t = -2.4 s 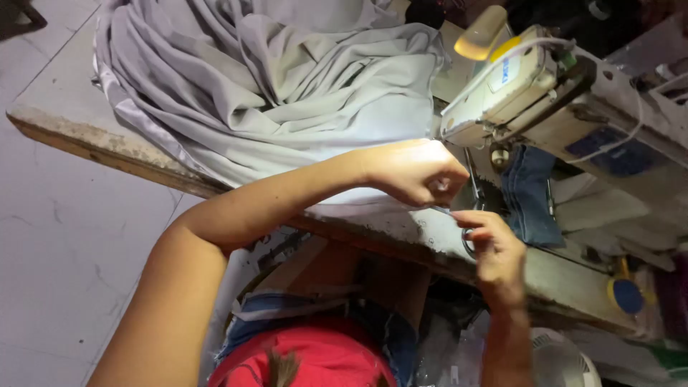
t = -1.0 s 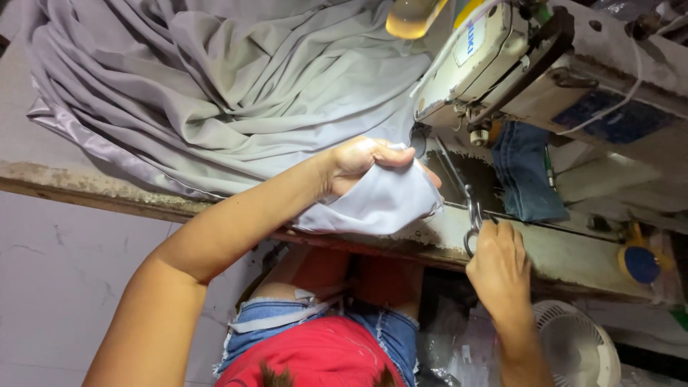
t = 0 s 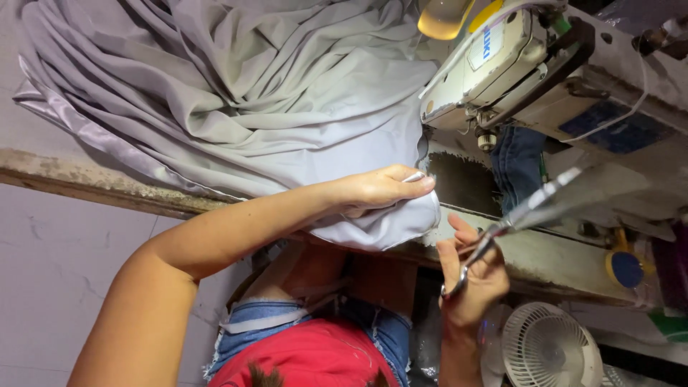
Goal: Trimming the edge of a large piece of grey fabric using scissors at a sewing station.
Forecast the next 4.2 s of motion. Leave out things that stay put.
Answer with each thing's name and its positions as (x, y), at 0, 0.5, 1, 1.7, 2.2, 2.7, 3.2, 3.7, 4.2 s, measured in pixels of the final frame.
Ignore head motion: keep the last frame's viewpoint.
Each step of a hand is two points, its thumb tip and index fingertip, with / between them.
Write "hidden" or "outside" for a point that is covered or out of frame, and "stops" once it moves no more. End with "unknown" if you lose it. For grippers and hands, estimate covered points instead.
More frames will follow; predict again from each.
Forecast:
large metal scissors: (497, 231) (495, 216) (459, 312) (435, 314) (437, 316) (441, 317) (441, 314) (436, 308) (434, 306)
left hand: (433, 183)/(434, 190) (422, 231)/(425, 223) (434, 227)/(429, 220) (434, 225)/(434, 222) (431, 230)/(433, 229) (425, 237)/(431, 235) (435, 207)/(435, 231) stops
right hand: (443, 239)/(457, 236) (434, 238)/(448, 238) (438, 363)/(436, 342) (433, 368)/(432, 372) (444, 373)/(436, 372) (430, 371)/(442, 376) (427, 369)/(442, 375) (426, 360)/(427, 370) (423, 361)/(426, 369)

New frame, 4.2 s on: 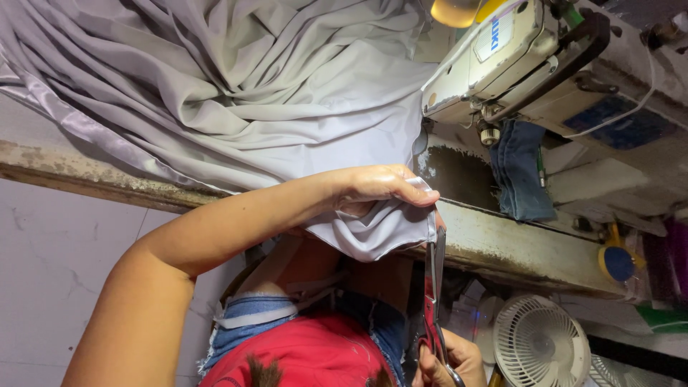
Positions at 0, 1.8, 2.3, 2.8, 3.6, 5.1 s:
large grey fabric: (243, 110) (257, 96) (257, 98) (244, 116) (254, 112) (257, 114)
large metal scissors: (431, 301) hidden hidden (436, 303) (424, 293) (422, 289)
left hand: (440, 200)/(441, 225) (431, 199)/(437, 218) (432, 184)/(438, 209) (435, 196)/(437, 217) (437, 205)/(415, 213) (439, 191)/(433, 238)

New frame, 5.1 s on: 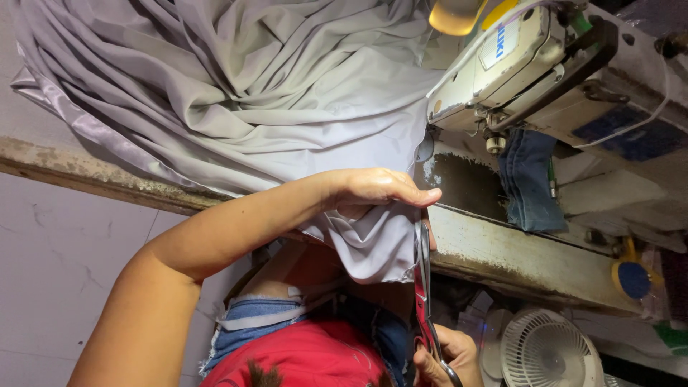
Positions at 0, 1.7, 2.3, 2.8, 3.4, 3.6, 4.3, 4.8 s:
large grey fabric: (256, 116) (225, 131) (260, 106) (256, 113) (251, 113) (252, 113) (257, 116) (257, 116)
large metal scissors: (423, 297) hidden hidden (427, 300) (423, 302) (423, 297) (421, 291) (417, 283)
left hand: (439, 197)/(433, 245) outside (439, 234)/(432, 240) (417, 171)/(408, 189) (418, 170)/(422, 211) (420, 170)/(421, 213) (420, 174)/(413, 207) (421, 176)/(422, 228)

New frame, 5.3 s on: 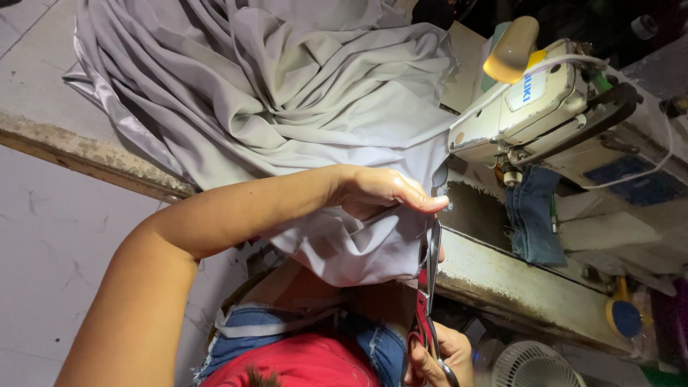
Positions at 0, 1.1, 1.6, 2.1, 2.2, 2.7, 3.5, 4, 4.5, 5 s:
large grey fabric: (296, 126) (293, 114) (310, 108) (298, 118) (295, 117) (296, 123) stops
large metal scissors: (426, 295) hidden (480, 195) stops
left hand: (445, 207)/(440, 253) (434, 186)/(436, 174) (425, 180)/(426, 171) (420, 188)/(396, 166) (419, 188)/(397, 171) (412, 185)/(390, 167) (399, 185)/(389, 170) (412, 192)/(389, 170) (410, 187)/(396, 173) (406, 188)/(401, 177)

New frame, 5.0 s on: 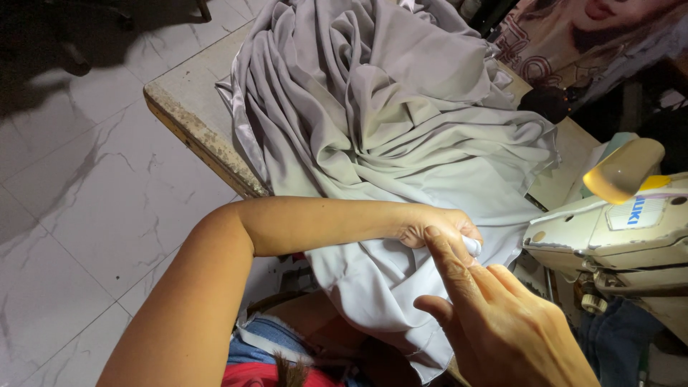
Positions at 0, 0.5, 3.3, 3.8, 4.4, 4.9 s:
left hand: (467, 264)/(465, 252) (483, 277)/(459, 242) (482, 275)/(486, 267) (482, 273)/(481, 263) (485, 284)/(477, 267) (482, 287)/(464, 261)

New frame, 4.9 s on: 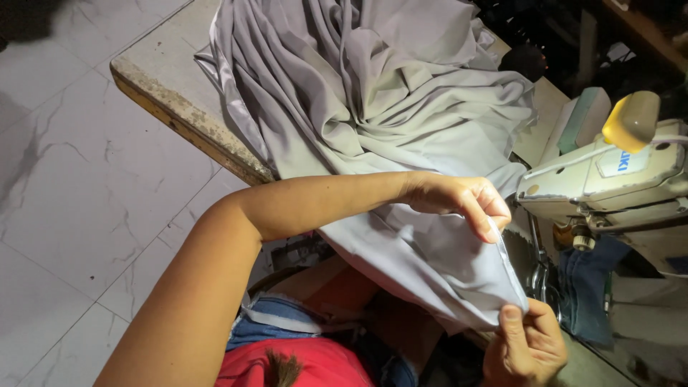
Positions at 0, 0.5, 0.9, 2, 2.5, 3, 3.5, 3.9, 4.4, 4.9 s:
large metal scissors: (541, 269) (541, 269) (538, 269) (454, 346) (454, 331) (461, 321) stops
left hand: (492, 241)/(471, 219) (479, 238)/(472, 216) (486, 233)/(488, 249) (497, 196)/(473, 212) (489, 227)/(479, 225) (495, 214)/(487, 244) (498, 221)/(484, 249) (497, 229)/(490, 240) (501, 230)/(487, 254) (500, 227)/(493, 255)
right hand: (509, 306)/(510, 307) (524, 309)/(544, 295) (534, 312)/(544, 297) outside (430, 372)/outside (444, 375)/outside (446, 374)/(433, 379) (439, 369)/(435, 380) (430, 362)/(431, 378) (432, 360)/(428, 374)

